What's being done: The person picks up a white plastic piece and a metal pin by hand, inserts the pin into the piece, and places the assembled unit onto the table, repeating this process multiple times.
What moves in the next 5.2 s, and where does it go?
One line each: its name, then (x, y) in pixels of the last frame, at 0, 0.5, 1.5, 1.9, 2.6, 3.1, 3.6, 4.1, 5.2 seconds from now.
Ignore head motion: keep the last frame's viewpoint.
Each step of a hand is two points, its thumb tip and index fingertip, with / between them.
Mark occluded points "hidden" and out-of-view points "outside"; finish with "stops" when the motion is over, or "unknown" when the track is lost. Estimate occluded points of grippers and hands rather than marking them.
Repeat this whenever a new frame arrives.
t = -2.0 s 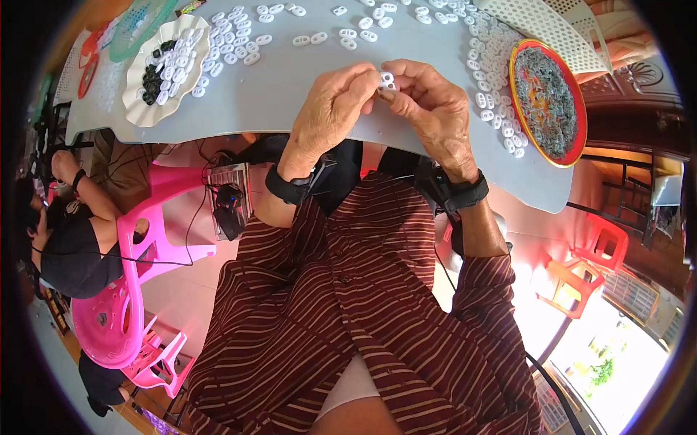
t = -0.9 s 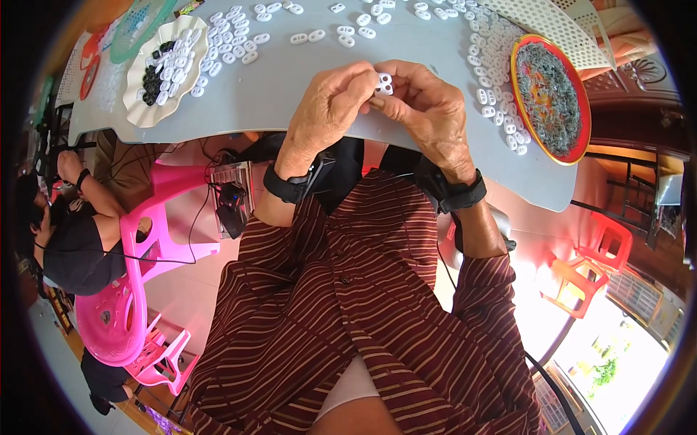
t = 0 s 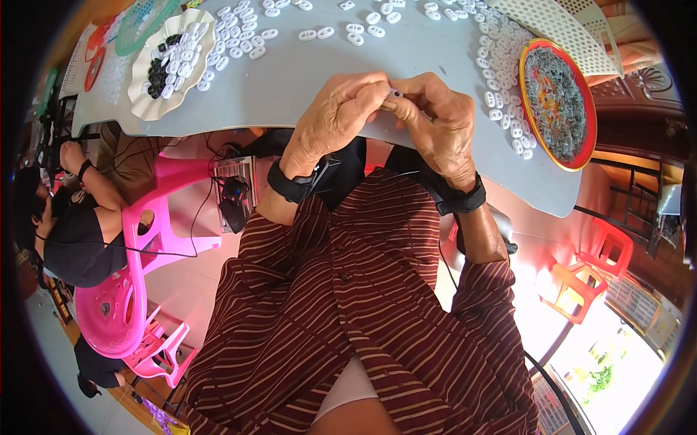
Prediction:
small white plastic insert: (346, 5) (346, 5) (346, 5) (346, 5) (352, 5) (388, 57) (402, 64) (398, 67) (392, 74)
left hand: (383, 83)/(377, 98) (384, 74)/(380, 95) (387, 79)/(380, 104) (401, 90)/(389, 105) (405, 87)/(393, 104) (374, 50)/(391, 73) (393, 63)/(401, 72) (401, 69)/(403, 74) (381, 64)/(395, 81)
right hand: (384, 104)/(394, 89) (387, 99)/(390, 81) outside outside (365, 4)/outside (400, 66)/(392, 52) (415, 66)/(410, 61) (410, 63)/(405, 67) (401, 77)/(396, 68)

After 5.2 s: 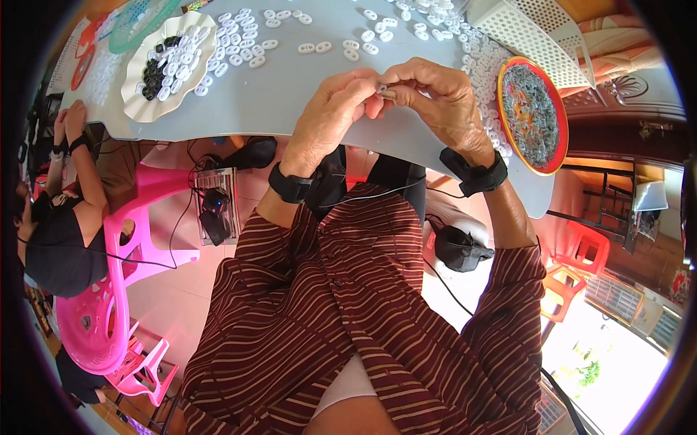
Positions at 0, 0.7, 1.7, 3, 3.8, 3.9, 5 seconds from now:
small white plastic insert: (382, 89) (385, 85) (392, 88) (393, 89) (395, 94) stops
left hand: (370, 80)/(381, 96) (380, 85)/(389, 87) (392, 89)/(393, 92) (389, 91)/(390, 95) (391, 95)/(391, 97) stops
right hand: (389, 92)/(384, 84) (392, 83)/(388, 85) (440, 81)/(439, 79) (399, 151)/(397, 150) (413, 91)/(405, 87) (412, 91)/(403, 87) (408, 94)/(407, 82)

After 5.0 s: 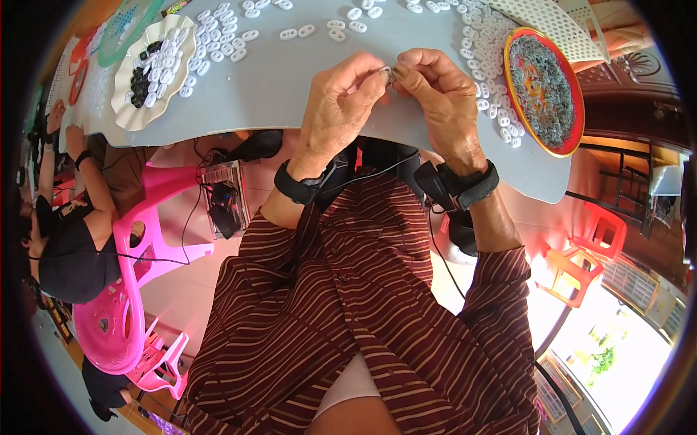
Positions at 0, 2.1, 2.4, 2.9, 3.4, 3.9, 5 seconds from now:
small white plastic insert: (387, 74) (397, 58) (395, 76) (406, 76) (404, 77) (397, 85) (399, 85)
white oval plastic shell: (337, 35) (358, 65) (360, 64) (381, 81) (385, 82) (384, 61) (398, 69)
small metal pin: (393, 72) hidden (399, 72) (413, 73) (411, 74) hidden hidden
left hand: (385, 74)/(384, 78) (354, 71)/(354, 54) (356, 71)/(356, 62) (379, 91)/(378, 77) (378, 89)/(377, 79) (387, 67)/(383, 60) (396, 61)/(399, 50)
right hand: (401, 72)/(400, 59) (405, 61)/(398, 55) (399, 83)/(396, 78) (412, 83)/(406, 78) (409, 83)/(405, 75) (402, 89)/(401, 79) (402, 88)/(407, 63)

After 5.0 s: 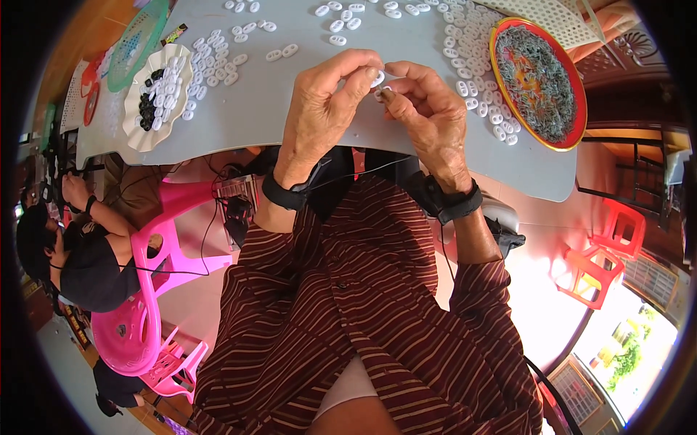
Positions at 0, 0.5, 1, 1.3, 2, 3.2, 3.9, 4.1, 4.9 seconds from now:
white oval plastic shell: (377, 78) (387, 81) (384, 78) (380, 79) (382, 88) (385, 91) (405, 78) outside hidden
left hand: (374, 70)/(377, 59) (385, 73)/(385, 57) (378, 76)/(378, 85) (372, 76)/(374, 87) (369, 89)/(369, 97) (375, 86)/(374, 102) (370, 83)/(371, 110) (356, 72)/(351, 98) (371, 86)/(359, 104)
right hand: (386, 97)/(389, 70) (391, 97)/(388, 69) (388, 95)/(389, 70) (381, 101)/(385, 68) (377, 106)/(376, 81) (379, 101)/(379, 85) (404, 81)/(401, 72) outside outside

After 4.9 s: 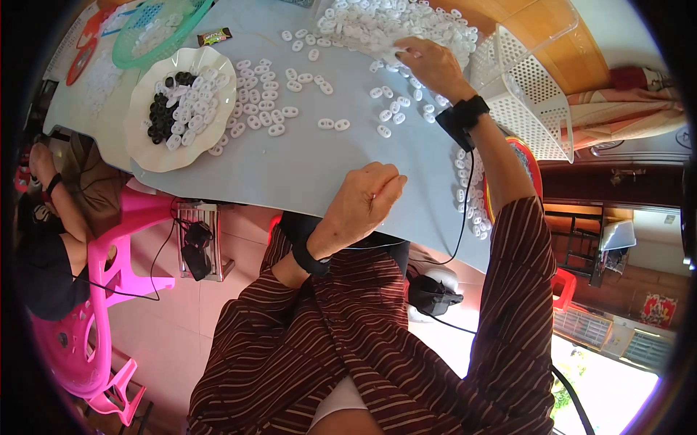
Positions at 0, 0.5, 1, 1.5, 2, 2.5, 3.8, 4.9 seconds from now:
small white plastic insert: hidden (354, 106) (354, 108) (369, 122) (378, 151) (382, 161) (380, 166) (371, 163)
left hand: (400, 181)/(385, 191) (403, 180)/(389, 189) (408, 183)/(392, 190) (371, 150)/(372, 154) (383, 158)/(384, 156) (390, 166)/(388, 168) (388, 173)/(387, 173) (381, 169)/(378, 169)
right hand: (403, 56)/(401, 46) (406, 77)/(403, 78) (366, 107)/(358, 101) (386, 129)/(382, 128) (398, 162)/(389, 163) (403, 170)/(399, 173) (461, 142)/(460, 138) (501, 174)/(501, 169)

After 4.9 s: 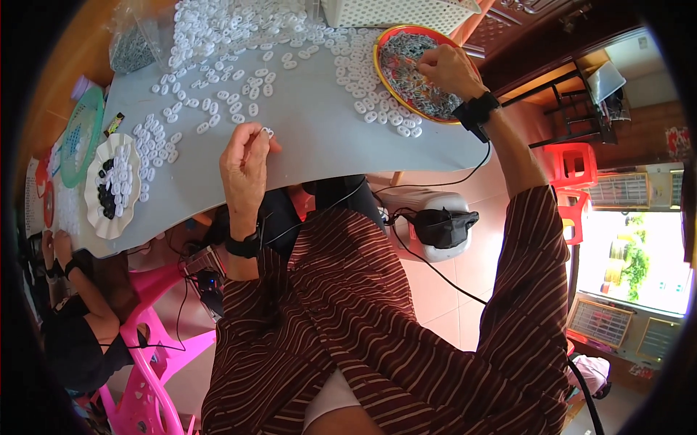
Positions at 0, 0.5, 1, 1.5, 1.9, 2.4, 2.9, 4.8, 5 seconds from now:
small metal pin: hidden hidden hidden hidden (299, 108) (263, 114) (260, 119) (269, 124) (272, 123)
right hand: (421, 67)/(420, 64) (419, 64)/(418, 62) (407, 74)/(407, 73) (401, 71)/(408, 67) (304, 106)/(299, 105) (268, 113)/(264, 108) (266, 115)/(261, 112) (274, 118)/(273, 122) (274, 121)/(274, 124)

